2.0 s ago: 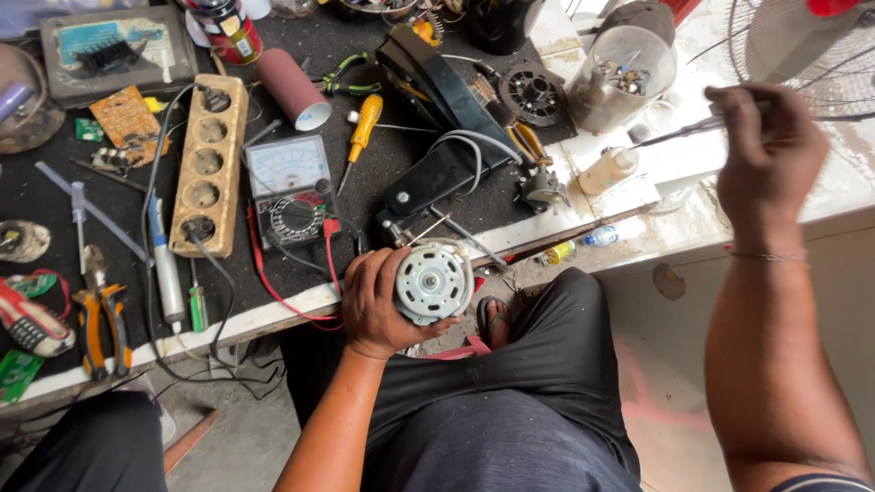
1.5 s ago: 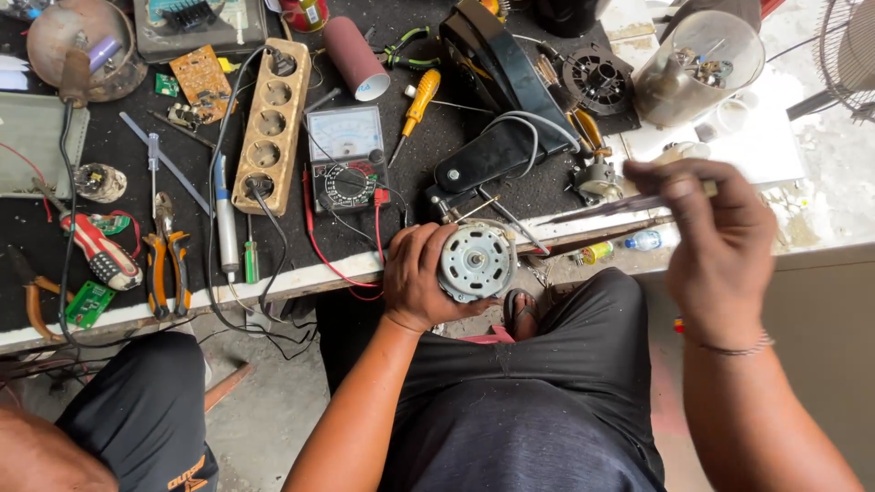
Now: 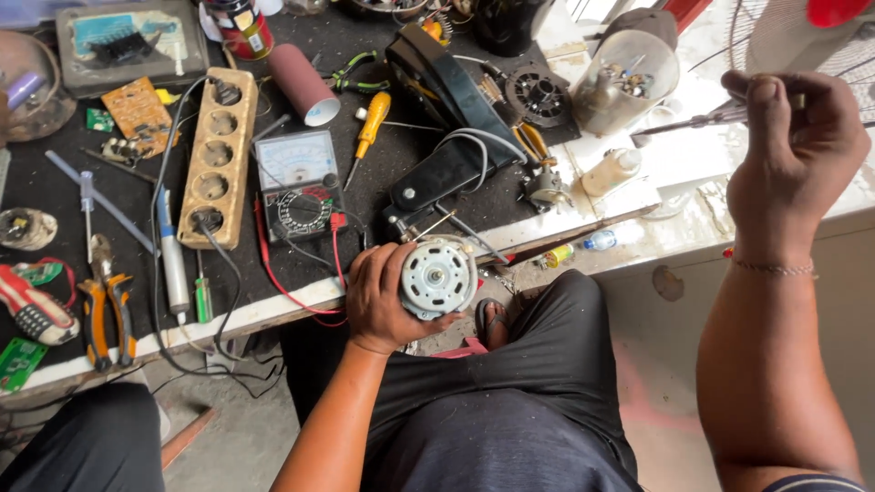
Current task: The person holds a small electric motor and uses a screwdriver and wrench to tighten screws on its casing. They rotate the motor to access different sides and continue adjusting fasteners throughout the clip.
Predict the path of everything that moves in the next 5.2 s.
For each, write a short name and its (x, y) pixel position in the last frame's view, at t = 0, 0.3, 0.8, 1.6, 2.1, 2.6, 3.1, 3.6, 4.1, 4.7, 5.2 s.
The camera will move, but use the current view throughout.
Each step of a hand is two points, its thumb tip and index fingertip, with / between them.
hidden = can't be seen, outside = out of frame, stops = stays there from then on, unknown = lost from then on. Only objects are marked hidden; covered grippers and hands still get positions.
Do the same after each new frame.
clear purple-handled screwdriver: (711, 120) (698, 132) (675, 139) (757, 130) (715, 159) (590, 188) (581, 206) stops
right hand: (767, 78)/(766, 90) (726, 93)/(726, 100) (698, 100)/(696, 107) (810, 98)/(804, 96) (744, 174)/(759, 178) (590, 205)/(600, 204) (575, 250)/(575, 276) (438, 327)/(438, 318) (432, 298)/(430, 286) (431, 307)/(440, 305) (436, 295)/(438, 308)

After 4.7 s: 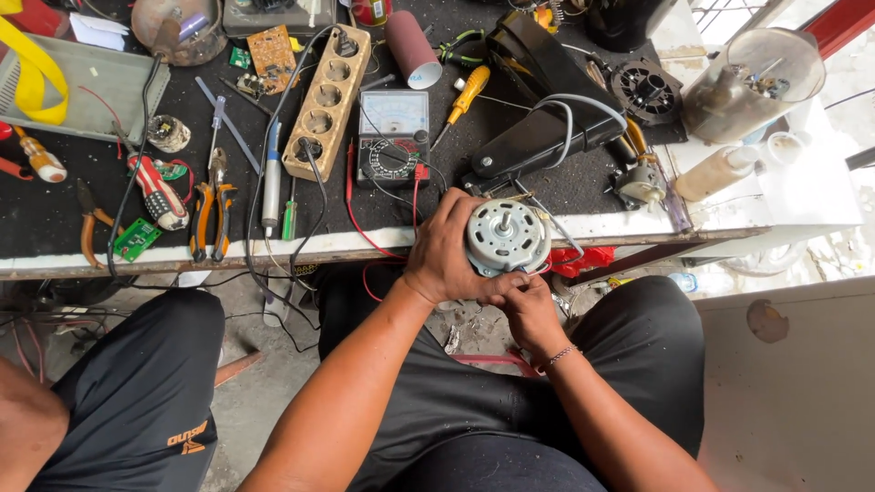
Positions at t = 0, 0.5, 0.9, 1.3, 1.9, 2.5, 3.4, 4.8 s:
right hand: (488, 287)/(498, 287) (496, 275)/(496, 290) (505, 276)/(498, 293) (498, 281)/(499, 299) (510, 280)/(501, 299) (508, 285)/(509, 296) stops

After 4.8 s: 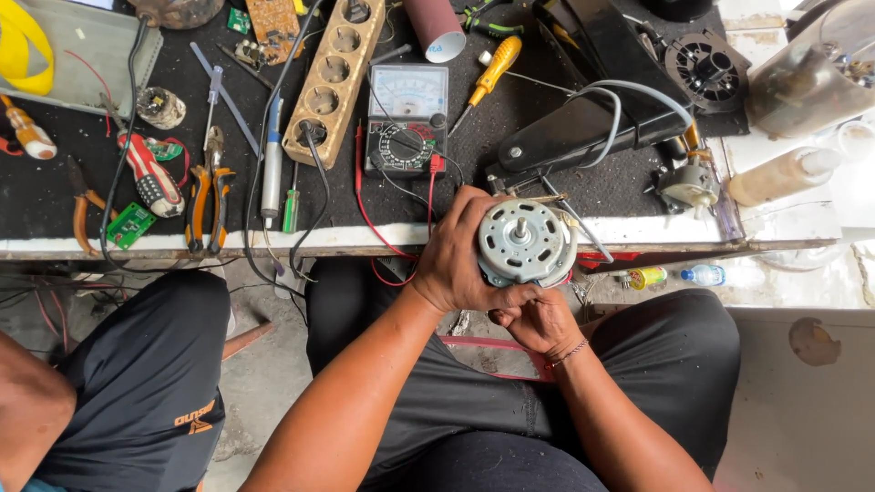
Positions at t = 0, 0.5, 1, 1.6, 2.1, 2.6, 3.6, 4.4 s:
right hand: (521, 289)/(523, 299) (525, 288)/(518, 297) (516, 288)/(515, 302) (523, 290)/(528, 300) (525, 288)/(530, 301) (570, 365)/(580, 382) (530, 253)/(518, 236) (535, 244)/(522, 233)

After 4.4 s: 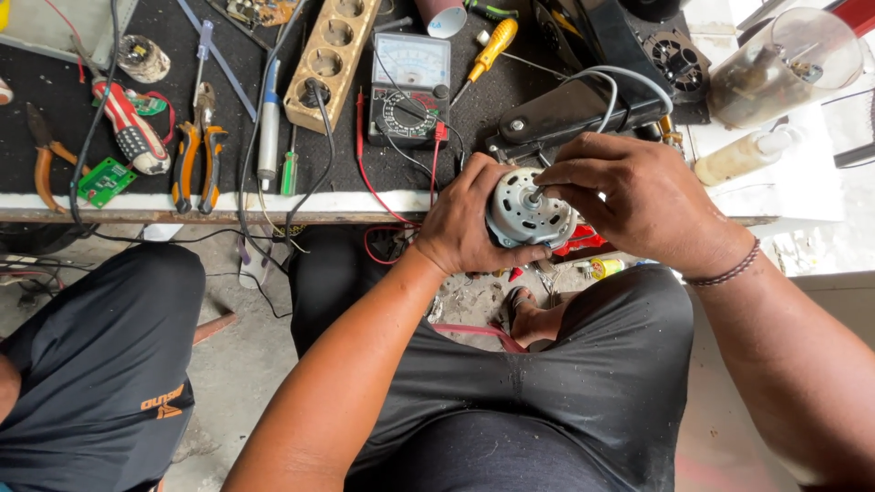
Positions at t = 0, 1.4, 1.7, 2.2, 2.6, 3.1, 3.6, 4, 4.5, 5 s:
silver electric fan motor: (530, 209) (531, 210) (537, 210) (552, 202) (555, 203) (554, 205) (563, 199) (553, 192) (535, 192) (525, 189)
black fan stand with base: (599, 68) (599, 68) (599, 68) (592, 62) (590, 67) (586, 66) (587, 65) (586, 66) (582, 72) (582, 74)
left hand: (546, 255)/(521, 171) (527, 253)/(519, 167) (521, 253)/(525, 163) (562, 257)/(515, 162) (559, 248)/(525, 162) (565, 252)/(531, 165) (581, 243)/(548, 153) (569, 243)/(545, 150) (537, 241)/(532, 148) (520, 237)/(523, 146)
right hand: (550, 191)/(537, 182) (503, 263)/(553, 182) (502, 248)/(561, 177) (538, 231)/(574, 177) (544, 232)/(579, 175) (567, 249)/(590, 190) (583, 264)/(596, 188) (571, 259)/(583, 192) (548, 257)/(557, 197) (544, 242)/(546, 194)

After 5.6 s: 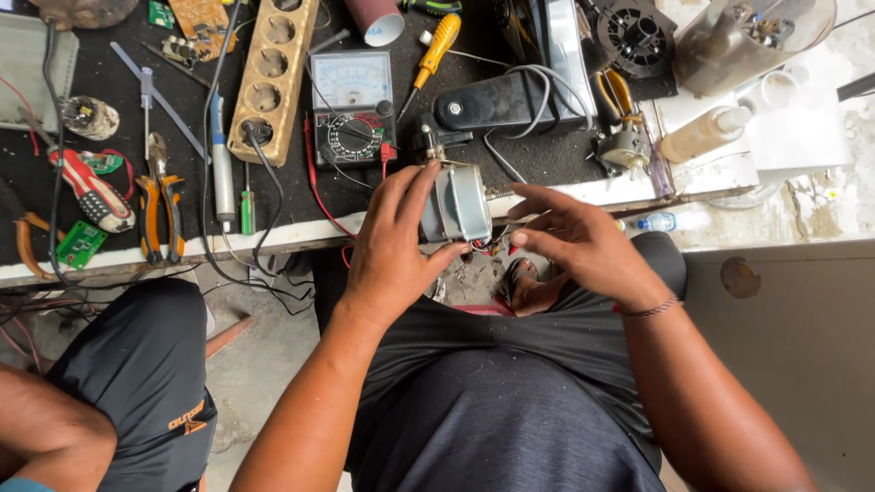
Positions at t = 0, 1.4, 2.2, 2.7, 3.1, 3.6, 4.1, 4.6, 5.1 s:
yellow-handled screwdriver: (436, 49) (436, 49) (427, 68) outside (603, 174) (634, 293) (679, 260) (579, 276) (560, 264)
left hand: (463, 249)/(436, 162) (462, 248)/(420, 186) (477, 232)/(415, 167) (473, 233)/(418, 171) (461, 242)/(407, 179) (540, 332)/(521, 360) (467, 297)/(439, 221) (466, 249)/(421, 172) (474, 242)/(428, 167)
right hand: (514, 241)/(515, 186) (625, 61)/(635, 46) (440, 46)/(421, 55) (469, 25)/outside (599, 204)/(605, 174) (603, 305)/(594, 295) (648, 262)/(638, 233) (573, 291)/(570, 265) (557, 281)/(551, 256)

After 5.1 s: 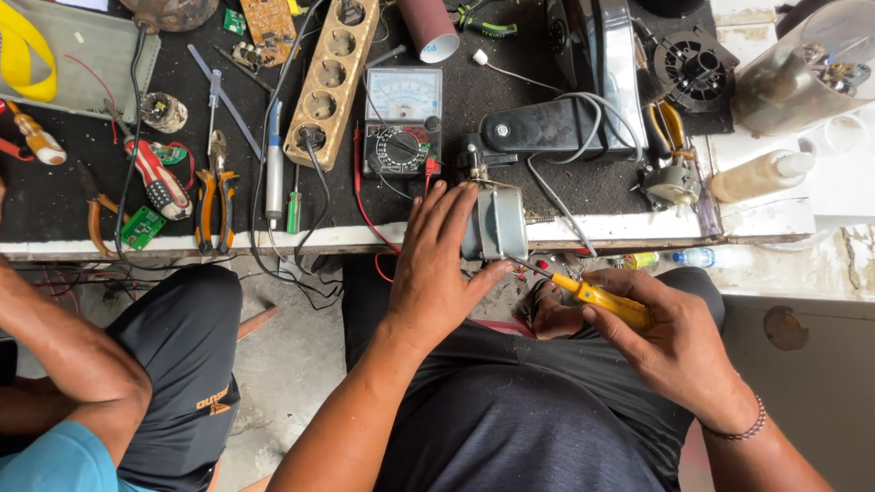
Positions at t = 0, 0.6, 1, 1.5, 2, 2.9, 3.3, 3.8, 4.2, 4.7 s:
yellow-handled screwdriver: (596, 297) (606, 258) (602, 247) (597, 243) (588, 252) (636, 229) (721, 211) (570, 55) (500, 66) (516, 51)
left hand: (511, 265)/(473, 188) (525, 264)/(488, 176) (535, 283)/(488, 173) (534, 284)/(486, 182) (535, 287)/(488, 182) (530, 279)/(487, 176) (532, 278)/(487, 177) (511, 285)/(490, 174) (490, 270)/(492, 165) (473, 264)/(500, 174)
right hand: (592, 314)/(587, 287) (604, 272)/(582, 254) (597, 264)/(569, 246) (595, 267)/(566, 234) (588, 279)/(564, 241) (636, 254)/(603, 236) (709, 218)/(721, 198) (577, 82)/(571, 40) (510, 71)/(494, 38) (534, 278)/(575, 204)

